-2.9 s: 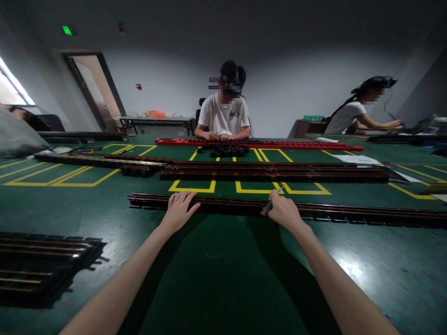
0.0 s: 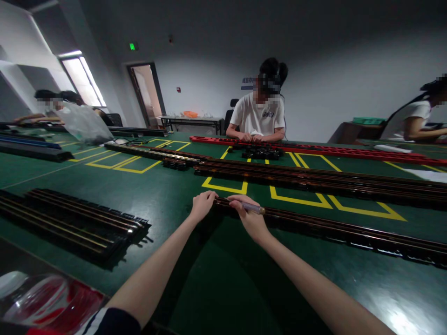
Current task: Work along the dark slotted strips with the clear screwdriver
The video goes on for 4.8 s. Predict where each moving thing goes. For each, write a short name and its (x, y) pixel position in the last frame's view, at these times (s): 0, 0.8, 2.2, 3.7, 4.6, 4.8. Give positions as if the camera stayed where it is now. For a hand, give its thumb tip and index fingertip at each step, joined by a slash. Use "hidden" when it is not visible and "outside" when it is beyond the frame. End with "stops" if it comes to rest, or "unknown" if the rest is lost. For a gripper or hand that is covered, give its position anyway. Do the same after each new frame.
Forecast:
clear screwdriver: (250, 207) (243, 207) stops
right hand: (234, 201)/(229, 203) (224, 203)/(225, 205) stops

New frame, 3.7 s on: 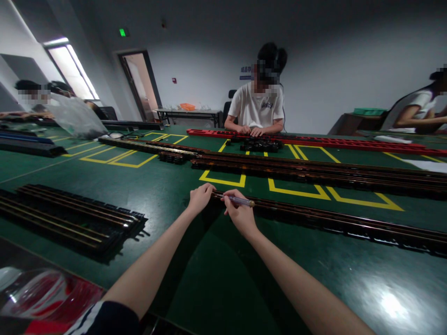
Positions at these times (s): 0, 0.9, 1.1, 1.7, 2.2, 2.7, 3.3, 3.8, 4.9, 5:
clear screwdriver: (239, 200) (239, 200) (239, 200) (239, 200) (239, 200) (240, 200) (247, 197) (254, 200) (263, 203) (263, 203)
left hand: (210, 186)/(216, 192) (210, 186)/(216, 192) (210, 186)/(216, 191) (210, 186)/(216, 191) (210, 186)/(216, 191) (210, 186)/(216, 191) (210, 185)/(217, 188) (222, 200)/(225, 190) (224, 200)/(226, 195) (224, 201)/(226, 195)
right hand: (224, 197)/(223, 199) (224, 197)/(223, 199) (224, 197)/(222, 199) (224, 197)/(222, 200) (225, 197)/(223, 199) (225, 196)/(224, 199) (229, 194)/(228, 196) (236, 197)/(235, 199) (243, 200)/(242, 201) (243, 200)/(242, 201)

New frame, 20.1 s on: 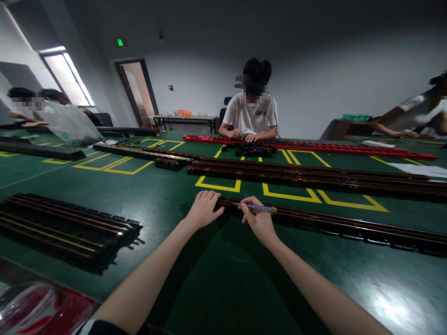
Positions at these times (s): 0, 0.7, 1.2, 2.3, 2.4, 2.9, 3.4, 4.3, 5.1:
clear screwdriver: (260, 208) (260, 209) (260, 209) (260, 207) (260, 208) (266, 207) (266, 202) (282, 208) (282, 211)
long dark slotted strip: (317, 222) (318, 223) (318, 223) (318, 222) (318, 223) (322, 224) (325, 223) (337, 226) (336, 226)
left hand: (223, 206)/(221, 197) (223, 206)/(221, 198) (223, 206)/(221, 198) (224, 206)/(220, 198) (224, 205)/(220, 198) (223, 204)/(224, 197) (223, 204)/(231, 198) (239, 206)/(232, 199) (239, 207)/(236, 199)
right hand: (241, 203)/(241, 207) (241, 203)/(241, 207) (241, 204)/(241, 207) (242, 203)/(241, 207) (242, 203)/(241, 206) (245, 201)/(245, 205) (246, 200)/(246, 205) (261, 206)/(259, 209) (261, 207)/(259, 209)

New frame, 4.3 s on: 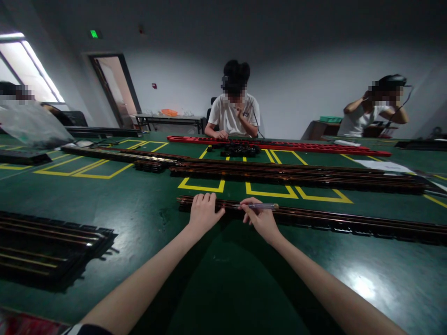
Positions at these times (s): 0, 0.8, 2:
left hand: (222, 206)/(215, 200) (222, 207)/(219, 200) (210, 205)/(220, 198)

